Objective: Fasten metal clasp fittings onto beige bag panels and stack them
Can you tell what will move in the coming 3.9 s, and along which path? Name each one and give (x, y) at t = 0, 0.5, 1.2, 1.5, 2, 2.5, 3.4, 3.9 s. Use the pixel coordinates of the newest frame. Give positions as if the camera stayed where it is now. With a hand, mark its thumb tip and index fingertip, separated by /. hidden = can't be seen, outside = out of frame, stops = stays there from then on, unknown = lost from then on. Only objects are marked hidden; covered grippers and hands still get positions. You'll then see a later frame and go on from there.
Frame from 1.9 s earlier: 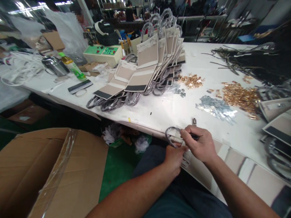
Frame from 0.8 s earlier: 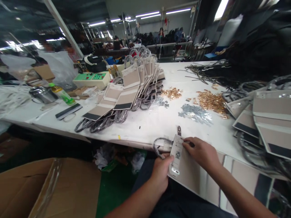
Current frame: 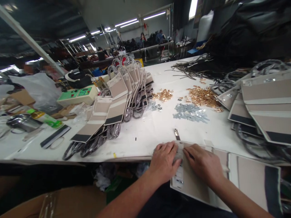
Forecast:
beige bag panel with handles: (220, 180) (219, 175) (218, 176) (217, 178) (217, 177) (220, 184) (214, 174) (212, 170)
dark metal hand tool: (190, 154) (191, 155) (207, 119) (211, 117) (210, 115) (209, 116) (193, 161) (192, 163)
small silver backing plate: hidden hidden hidden hidden hidden (201, 118) (183, 145) (184, 145)
right hand: (187, 151)/(186, 152) (187, 150)/(186, 151) (202, 120)/(203, 122) (202, 118)/(206, 115) (204, 117)/(205, 119) (201, 119)/(202, 117) (189, 158)/(184, 147) (189, 159)/(184, 147)

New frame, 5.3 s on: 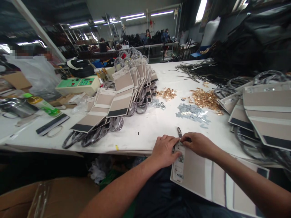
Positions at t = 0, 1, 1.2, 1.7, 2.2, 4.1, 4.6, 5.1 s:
beige bag panel with handles: (217, 180) (217, 183) (219, 182) (218, 177) (215, 177) (212, 178) stops
dark metal hand tool: (187, 140) (188, 141) (189, 141) (196, 136) (210, 137) (185, 129) (202, 131) (191, 132)
left hand: (181, 154)/(180, 141) (179, 142)/(176, 135) (181, 142)/(177, 144) (183, 141)/(178, 143) (183, 141)/(178, 143) (183, 140)/(180, 143) stops
right hand: (185, 142)/(181, 144) (185, 143)/(185, 144) (185, 143)/(184, 144) (188, 136)/(189, 139) (209, 124)/(211, 133) (175, 129)/(181, 137) (194, 123)/(201, 132) (188, 125)/(195, 134)

